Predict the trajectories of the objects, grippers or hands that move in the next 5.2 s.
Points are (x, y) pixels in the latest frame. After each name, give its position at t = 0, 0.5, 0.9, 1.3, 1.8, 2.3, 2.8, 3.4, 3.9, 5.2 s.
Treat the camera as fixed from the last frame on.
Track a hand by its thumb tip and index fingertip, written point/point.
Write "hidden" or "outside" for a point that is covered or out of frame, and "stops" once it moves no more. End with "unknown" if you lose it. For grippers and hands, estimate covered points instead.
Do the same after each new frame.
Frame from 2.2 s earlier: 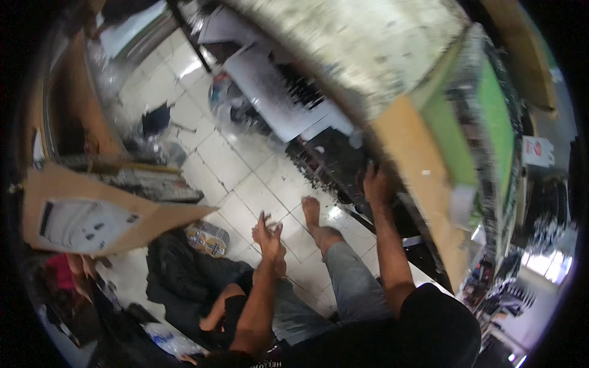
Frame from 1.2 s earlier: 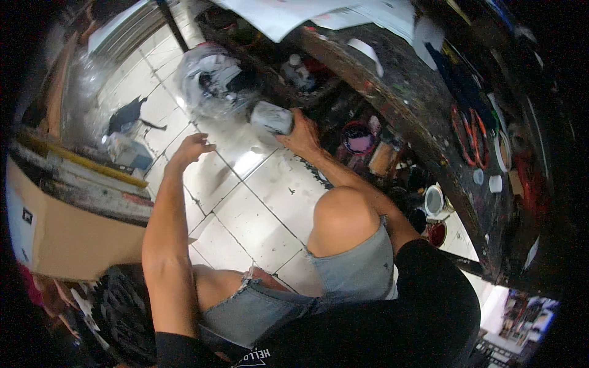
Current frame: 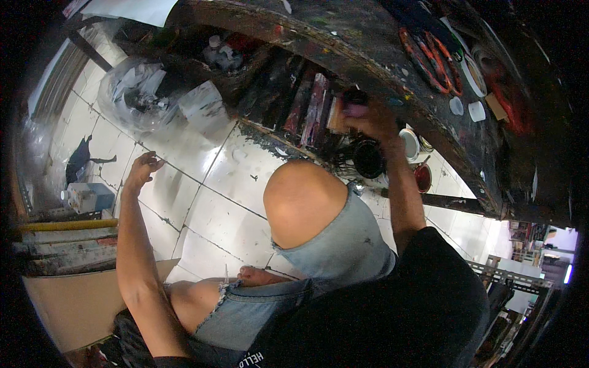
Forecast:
black squeegee with green blade: hidden hidden hidden hidden hidden hidden (272, 83) (272, 83) (272, 83) (283, 75)
dark ink-stained squeegee: hidden hidden hidden hidden hidden (289, 73) (337, 100) (340, 106) (340, 101) (349, 92)
right hand: (343, 123)/(355, 90) (400, 110)/(410, 94) (347, 88)/(353, 70) (323, 52)/(334, 37) (345, 69)/(357, 52) (267, 101)/(279, 79) (348, 89)/(362, 74) (347, 93)/(358, 83) (350, 78)/(352, 69) (258, 93)/(284, 64)

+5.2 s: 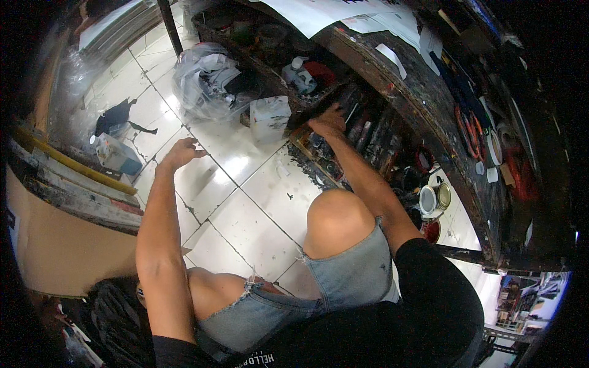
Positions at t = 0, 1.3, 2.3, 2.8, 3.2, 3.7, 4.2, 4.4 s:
black squeegee with green blade: (339, 112) (309, 120) (224, 93) (223, 84) (220, 80) (238, 92) (200, 102) (168, 70)
dark ink-stained squeegee: (388, 143) hidden (376, 138) (380, 149) (378, 152) hidden hidden hidden
left hand: (204, 154)/(194, 143) (276, 99)/(268, 89) (213, 69)/(217, 64) (207, 61)/(212, 54) (206, 55)/(212, 53) (225, 70)/(224, 59) (173, 78)/(180, 85) (90, 73)/(112, 76)
right hand: (312, 122)/(340, 103) (323, 134)/(325, 111) (370, 139)/(386, 136) (383, 139)/(391, 132) (380, 150)/(394, 142) (287, 116)/(284, 107) (233, 113)/(224, 115) (220, 109)/(170, 183)

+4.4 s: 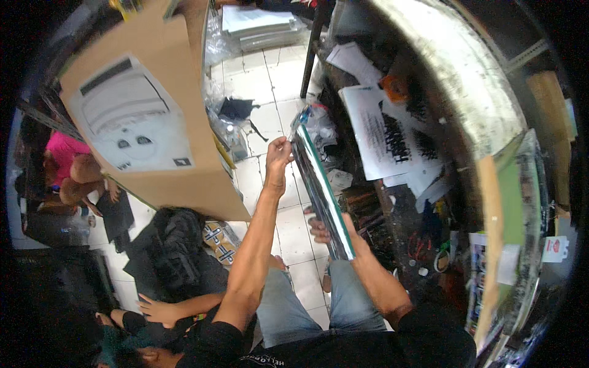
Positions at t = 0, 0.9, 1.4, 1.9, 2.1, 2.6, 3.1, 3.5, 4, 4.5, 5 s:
black squeegee with green blade: (323, 189) hidden hidden (569, 202) (553, 204) (540, 196) (541, 191) (538, 191) (539, 195) (554, 192) (335, 261)

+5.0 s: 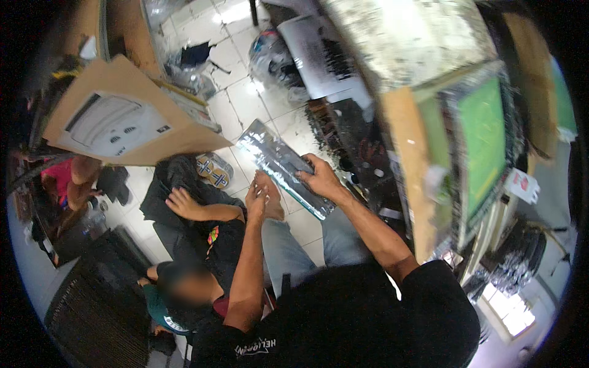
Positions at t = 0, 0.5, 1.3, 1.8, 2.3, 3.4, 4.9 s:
black squeegee with green blade: (286, 169) (295, 126) (340, 126) stops
paint-streaked squeegee with orange blade: hidden hidden (331, 101) (331, 101) (332, 99) (291, 102) (256, 82)
left hand: (267, 186)/(256, 181) (265, 131)/(261, 129) (249, 101)/(245, 98) (247, 99)/(243, 95) (247, 98)/(243, 93) (289, 94)/(288, 90) (255, 67)/(263, 66)
right hand: (300, 173)/(304, 159) (307, 126)/(310, 121) (350, 128)/(357, 124) (356, 123)/(371, 123) (326, 99)/(344, 99) (299, 125)/(302, 112) (324, 86)/(331, 82)

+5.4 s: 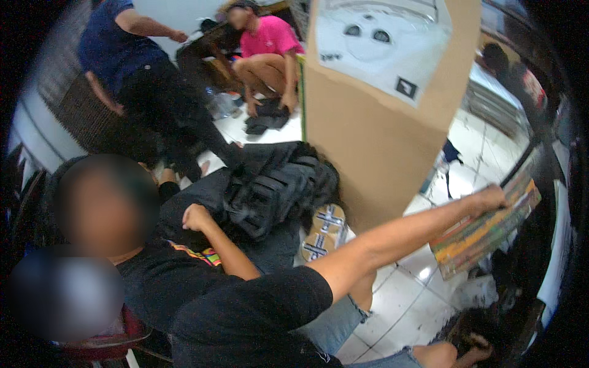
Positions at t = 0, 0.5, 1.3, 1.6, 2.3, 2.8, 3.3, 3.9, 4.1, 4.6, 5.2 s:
paint-streaked squeegee with orange blade: (486, 228) (477, 233) (476, 259) (473, 268) (475, 268) (478, 268) (475, 254) (476, 252) (471, 252) (472, 267) (472, 269)
yellow wooden squeegee: hidden hidden (478, 339) (479, 322) (481, 306) (472, 345) (467, 353) (475, 361) (471, 356) (480, 315) (481, 300)
left hand: (508, 209)/(501, 208) (496, 210)/(495, 218) (496, 243)/(492, 243) (493, 256)/(490, 253) (491, 256)/(490, 254) (494, 257)/(493, 254) (494, 235)/(490, 238) (495, 232)/(492, 238) (489, 233)/(487, 237) (490, 252)/(487, 253) (490, 254)/(488, 253)
right hand: (491, 299)/(495, 298) (490, 347)/(494, 342) (471, 348)/(471, 342) (468, 334)/(470, 325) (467, 322)/(471, 313) (464, 353)/(468, 349) (468, 353)/(468, 359) (481, 365)/(482, 361) (476, 362)/(478, 358) (473, 329)/(478, 321) (474, 316)/(480, 306)

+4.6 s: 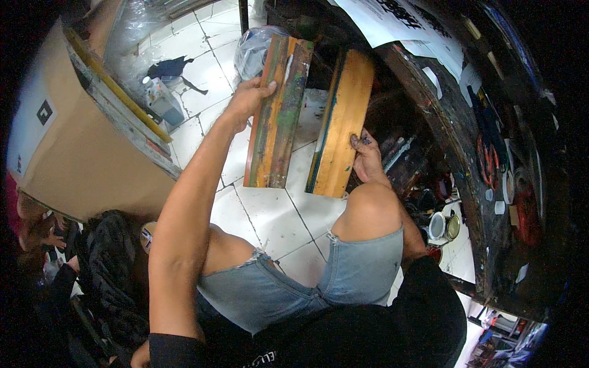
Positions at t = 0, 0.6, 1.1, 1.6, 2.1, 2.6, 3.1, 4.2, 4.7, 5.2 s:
paint-streaked squeegee with orange blade: (278, 111) (280, 113) (284, 113) (266, 114) (264, 111) (267, 110) (266, 110) (280, 89) (280, 77) (266, 89)
yellow wooden squeegee: (341, 123) (322, 117) (326, 117) (382, 147) (366, 128) (368, 131) (368, 131) hidden hidden hidden
left hand: (275, 83)/(276, 87) (277, 85)/(277, 86) (281, 84)/(280, 86) (262, 81)/(265, 87) (258, 78)/(266, 83) (261, 78)/(269, 82) (261, 76)/(269, 83) (275, 58)/(268, 62) (233, 41)/(241, 40) (242, 44)/(247, 43)
right hand: (352, 136)/(347, 126) (335, 131)/(330, 118) (339, 130)/(333, 121) (387, 146)/(391, 147) (369, 121)/(374, 121) (389, 158)/(420, 156) (401, 148)/(416, 148) (316, 108)/(312, 98) (315, 92)/(274, 116) (305, 63)/(301, 77)

